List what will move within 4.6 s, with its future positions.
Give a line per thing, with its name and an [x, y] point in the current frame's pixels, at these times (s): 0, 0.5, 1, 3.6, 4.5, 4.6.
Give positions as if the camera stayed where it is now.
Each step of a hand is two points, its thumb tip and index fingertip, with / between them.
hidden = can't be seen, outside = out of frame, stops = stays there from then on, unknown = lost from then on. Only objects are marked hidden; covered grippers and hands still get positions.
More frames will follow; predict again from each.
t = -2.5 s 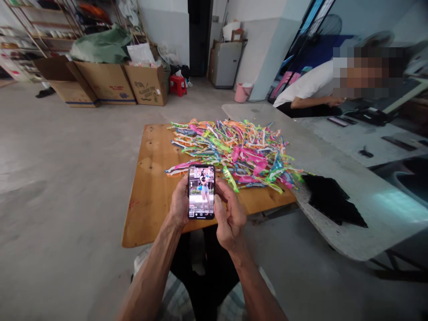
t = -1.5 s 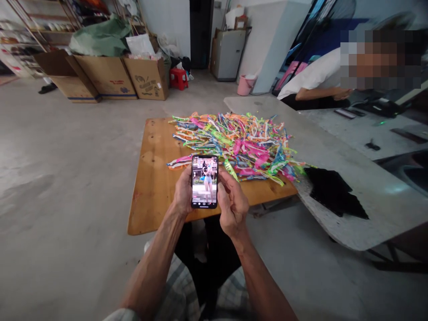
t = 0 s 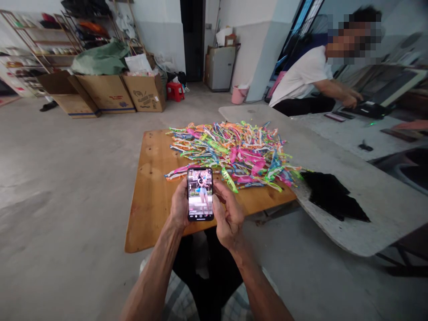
black smartphone: [200, 194] [201, 193] [201, 192] hidden [221, 192] [215, 193]

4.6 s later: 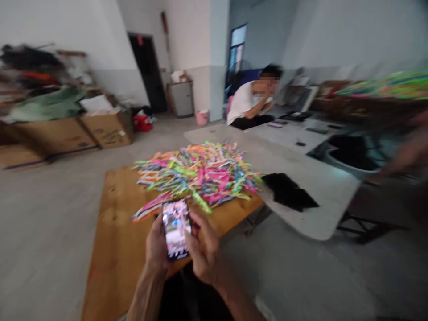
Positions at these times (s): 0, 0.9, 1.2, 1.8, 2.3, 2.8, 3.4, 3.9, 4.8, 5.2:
black smartphone: [177, 229] [158, 235] [161, 233] [160, 234] [160, 234] [155, 235] [160, 232] [162, 232] [157, 233] [155, 235]
left hand: [168, 216]/[179, 217] [150, 219]/[163, 215] [153, 217]/[166, 215] [151, 219]/[163, 217] [149, 220]/[162, 217] [144, 221]/[158, 219] [151, 218]/[161, 215] [151, 219]/[162, 216] [146, 219]/[157, 216] [146, 219]/[157, 216]
right hand: [189, 238]/[189, 215] [170, 243]/[170, 220] [174, 241]/[174, 217] [173, 242]/[173, 218] [173, 240]/[173, 218] [170, 239]/[168, 219] [174, 236]/[173, 215] [174, 236]/[173, 217] [171, 232]/[168, 217] [169, 234]/[167, 218]

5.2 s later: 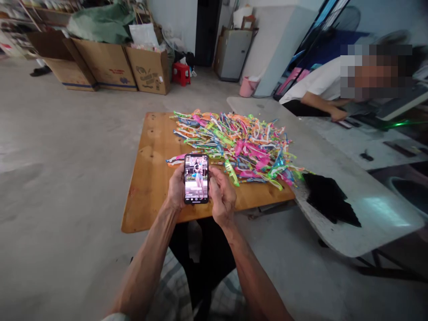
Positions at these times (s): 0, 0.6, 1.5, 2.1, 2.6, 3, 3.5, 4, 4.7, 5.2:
black smartphone: [196, 179] [207, 179] [200, 181] [194, 183] [197, 182] [198, 182] [199, 182] [201, 183] [203, 180] [193, 175]
left hand: [188, 164]/[200, 165] [197, 164]/[208, 166] [191, 165]/[202, 167] [187, 167]/[198, 170] [189, 166]/[199, 168] [190, 166]/[200, 168] [192, 164]/[200, 167] [193, 165]/[204, 168] [193, 163]/[205, 166] [181, 161]/[203, 167]
right hand: [214, 184]/[212, 170] [222, 187]/[222, 170] [215, 188]/[215, 172] [211, 189]/[210, 173] [213, 189]/[212, 173] [214, 189]/[214, 173] [215, 190]/[215, 173] [216, 190]/[217, 172] [218, 190]/[219, 172] [198, 231]/[200, 207]

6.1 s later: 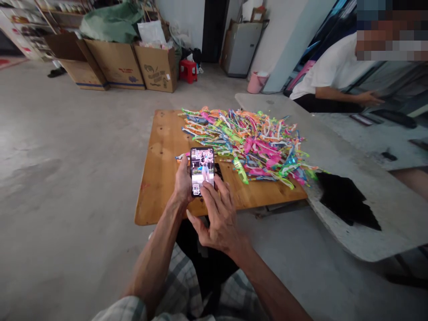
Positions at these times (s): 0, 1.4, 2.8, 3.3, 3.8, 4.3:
right hand: [192, 214]/[200, 187] [207, 211]/[217, 185] [198, 218]/[204, 192] [193, 212]/[201, 186] [203, 210]/[212, 185] [201, 222]/[207, 197]

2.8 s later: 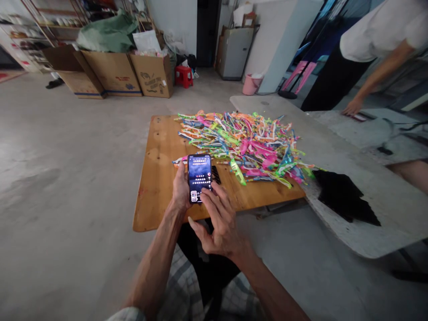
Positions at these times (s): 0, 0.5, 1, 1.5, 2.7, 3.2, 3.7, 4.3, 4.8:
right hand: [194, 222]/[200, 196] [190, 216]/[197, 190] [199, 214]/[207, 189] [197, 226]/[202, 201] [194, 226]/[200, 201] [197, 230]/[201, 207] [200, 236]/[201, 218] [201, 229]/[200, 224] [213, 208]/[211, 206]

